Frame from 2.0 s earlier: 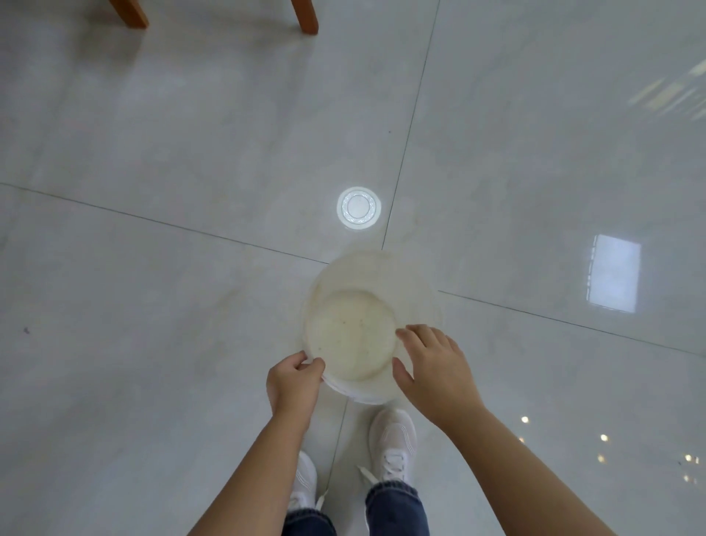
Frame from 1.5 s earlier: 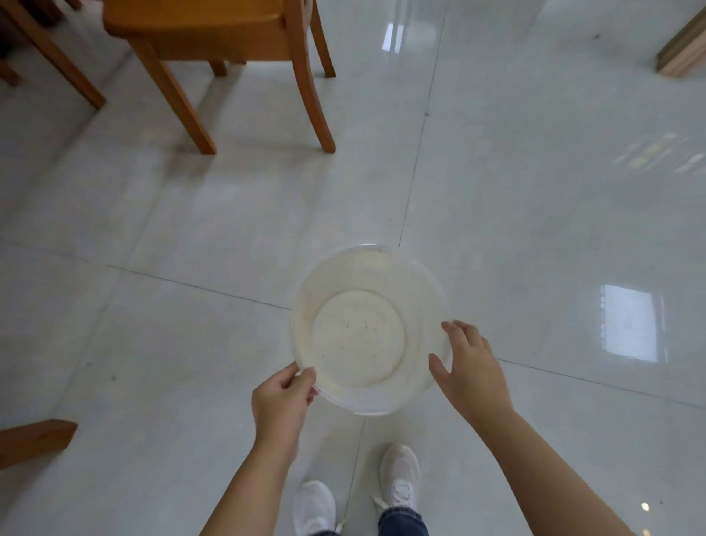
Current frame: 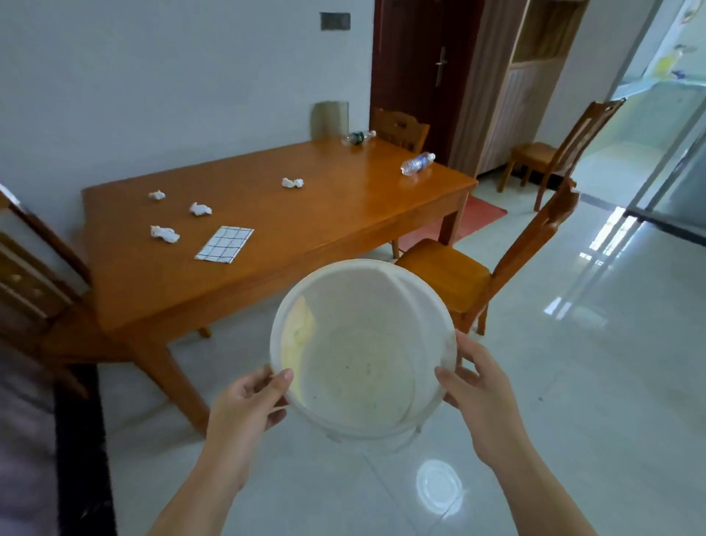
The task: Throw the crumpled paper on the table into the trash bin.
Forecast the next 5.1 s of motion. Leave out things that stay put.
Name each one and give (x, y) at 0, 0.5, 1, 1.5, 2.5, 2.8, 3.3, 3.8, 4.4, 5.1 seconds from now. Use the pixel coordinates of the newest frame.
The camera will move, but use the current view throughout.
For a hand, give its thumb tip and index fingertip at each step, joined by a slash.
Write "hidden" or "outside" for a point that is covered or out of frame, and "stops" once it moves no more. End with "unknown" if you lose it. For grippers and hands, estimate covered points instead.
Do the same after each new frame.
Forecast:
translucent plastic trash bin: (363, 351) (195, 342) (42, 278) (48, 226) (6, 171) (15, 168) (27, 169) (30, 163) (40, 148) (73, 130)
crumpled white paper: (164, 233) (164, 233) (164, 233) (164, 233) (164, 233) (164, 233) (159, 233) (164, 232) (104, 156) (85, 159)
left hand: (288, 369)/(282, 365) (126, 375)/(118, 357) outside outside outside (8, 189)/outside (21, 193)/outside (22, 191)/(2, 182) (25, 180)/(13, 164) (61, 155)/(53, 145)
right hand: (431, 361)/(441, 328) (282, 334)/(281, 301) (151, 273)/(157, 248) (130, 224)/(138, 207) (129, 205)/(131, 201) (144, 219)/(149, 214) (154, 236)/(159, 228) (163, 230)/(164, 226) (106, 161)/(102, 152) (156, 175)/(157, 169)

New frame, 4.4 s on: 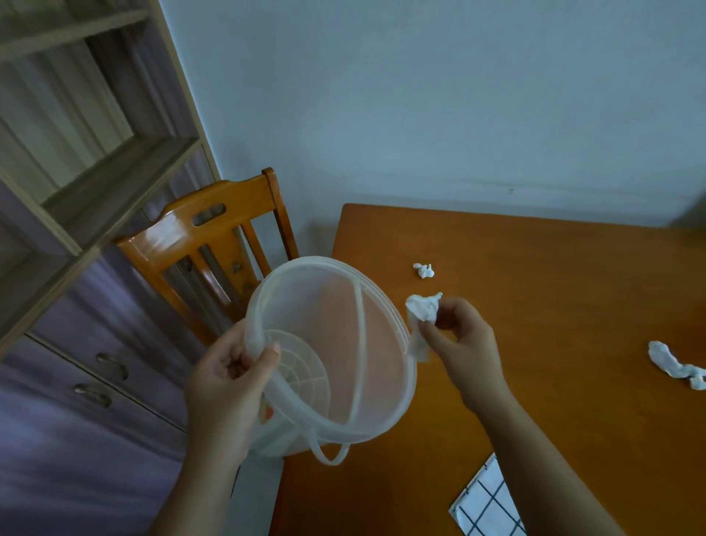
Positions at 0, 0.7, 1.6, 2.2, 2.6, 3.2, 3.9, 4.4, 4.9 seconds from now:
translucent plastic trash bin: (325, 356) (390, 302) (402, 268) (391, 300) (372, 308) (340, 279) (362, 227) (365, 227) (372, 268)
crumpled white paper: (421, 317) (388, 326) (409, 288) (391, 323) (370, 330) (335, 289) (357, 238) (360, 238) (369, 287)
crumpled white paper: (482, 349) (482, 349) (478, 343) (479, 298) (384, 319) hidden hidden hidden hidden
small crumpled white paper: (424, 270) (424, 270) (424, 270) (424, 270) (424, 270) (424, 270) (424, 270) (425, 288) (460, 338)
left hand: (277, 345)/(272, 324) (353, 292)/(350, 271) (372, 262)/(367, 245) (355, 289)/(348, 267) (340, 296)/(336, 270) (325, 267)/(310, 239) (344, 220)/(335, 199) (350, 218)/(334, 201) (340, 260)/(340, 244)
right hand: (417, 321)/(423, 313) (472, 328)/(477, 311) (474, 346)/(482, 334) (469, 300)/(477, 287) (396, 306)/(399, 282) (421, 287)/(427, 270) (423, 276)/(433, 263) (419, 287)/(425, 282) (456, 336)/(457, 329)

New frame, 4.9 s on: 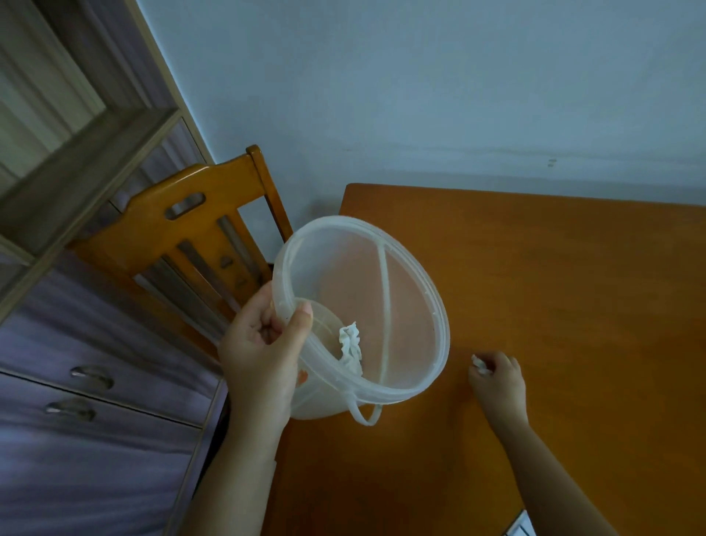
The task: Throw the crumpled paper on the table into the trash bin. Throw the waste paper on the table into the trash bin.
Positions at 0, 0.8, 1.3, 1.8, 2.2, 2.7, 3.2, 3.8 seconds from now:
translucent plastic trash bin: (355, 316) outside outside outside outside outside outside outside
crumpled white paper: (350, 347) outside outside outside outside outside outside outside
folded white grid-patterned paper: (521, 526) (521, 526) (521, 526) (521, 526) (521, 526) (524, 532) (544, 531) outside
left hand: (309, 304)/(307, 283) (248, 508)/(235, 461) outside outside unknown
right hand: (475, 365)/(477, 354) (424, 493)/(439, 436) outside outside outside outside outside outside

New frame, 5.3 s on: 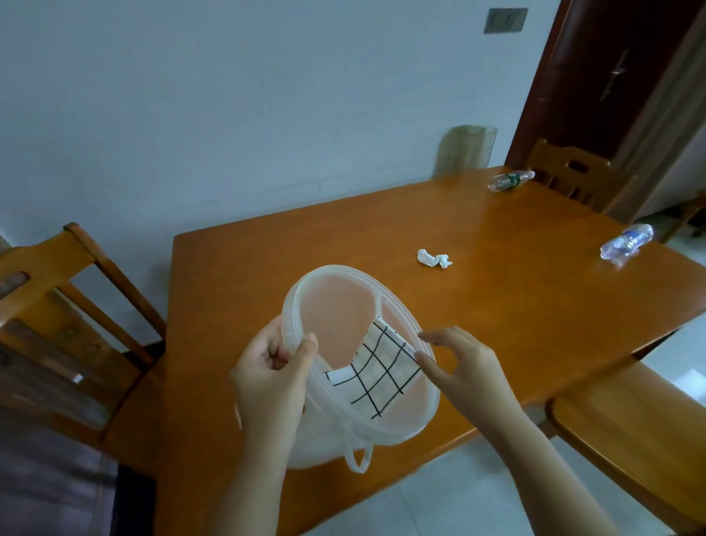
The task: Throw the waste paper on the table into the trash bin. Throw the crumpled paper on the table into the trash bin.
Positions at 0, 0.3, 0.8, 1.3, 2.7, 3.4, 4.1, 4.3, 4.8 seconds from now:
translucent plastic trash bin: (347, 362) (457, 369) (599, 365) (520, 256) (417, 192) (406, 208) (458, 216) (470, 215) (510, 229)
folded white grid-patterned paper: (377, 370) (523, 375) (690, 373) (561, 242) (445, 169) (434, 184) (489, 191) (500, 194) (541, 209)
twisted crumpled white paper: (434, 260) (434, 260) (434, 260) (434, 260) (434, 260) (437, 260) (472, 204) (466, 227) (506, 237)
left hand: (314, 333)/(305, 340) (416, 333)/(416, 342) (529, 323)/(550, 310) (483, 240)/(496, 222) (403, 191)/(391, 177) (386, 206)/(374, 196) (431, 212)/(429, 206) (444, 210)/(447, 206) (482, 216)/(475, 220)
right hand: (412, 349)/(412, 328) (520, 354)/(519, 334) (648, 346)/(641, 325) (559, 265)/(557, 252) (438, 253)/(435, 249) (445, 261)/(440, 258) (480, 212)/(477, 206) (477, 229)/(472, 221) (540, 241)/(538, 232)

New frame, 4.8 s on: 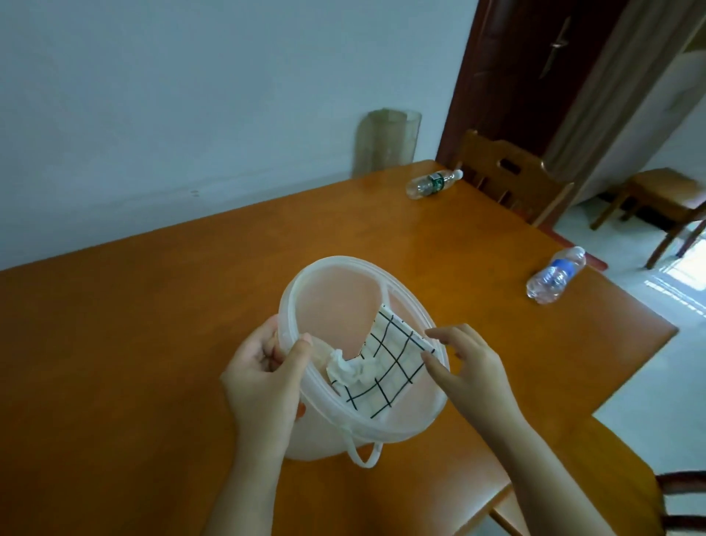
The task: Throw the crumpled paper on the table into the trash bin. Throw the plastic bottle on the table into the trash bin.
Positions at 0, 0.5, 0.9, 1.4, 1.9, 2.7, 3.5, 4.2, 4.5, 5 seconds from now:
translucent plastic trash bin: (357, 356) (557, 451) outside outside hidden hidden outside outside outside outside
folded white grid-patterned paper: (385, 362) (601, 466) outside outside hidden hidden outside outside outside outside
twisted crumpled white paper: (352, 370) (542, 464) outside outside hidden hidden outside outside outside outside
left hand: (308, 336)/(303, 336) (494, 407)/(463, 357) outside outside unknown
right hand: (422, 348)/(422, 328) (646, 451)/(651, 420) outside outside unknown

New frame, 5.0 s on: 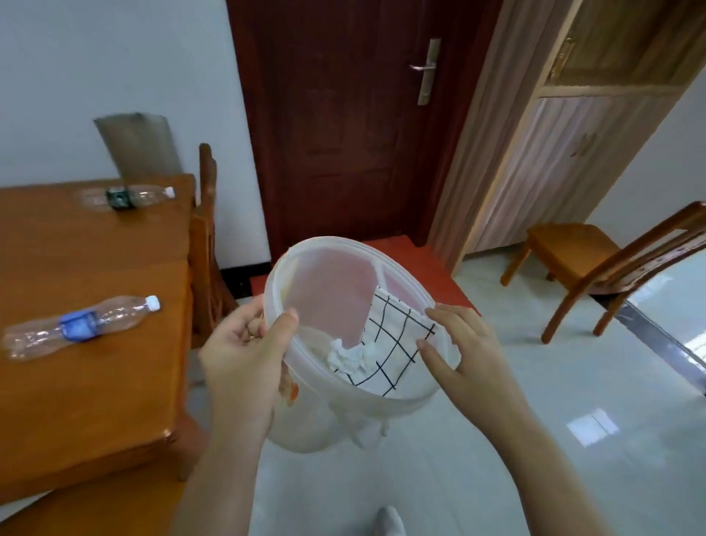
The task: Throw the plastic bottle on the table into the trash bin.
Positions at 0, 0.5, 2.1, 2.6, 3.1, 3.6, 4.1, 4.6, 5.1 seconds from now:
translucent plastic trash bin: (353, 340) (229, 240) hidden hidden outside outside outside (47, 212) (126, 167)
folded white grid-patterned paper: (393, 343) (264, 226) hidden hidden outside outside (16, 227) (77, 192) (143, 150)
twisted crumpled white paper: (352, 357) (242, 249) hidden hidden outside outside outside (46, 225) (129, 176)
clear plastic bottle with blue label: (79, 326) (79, 326) hidden hidden (38, 248) (23, 272) (60, 293) (88, 254) (139, 212)
left hand: (294, 304)/(285, 290) (150, 241)/(124, 235) unknown
right hand: (417, 339)/(420, 307) (304, 234)/(294, 214) unknown

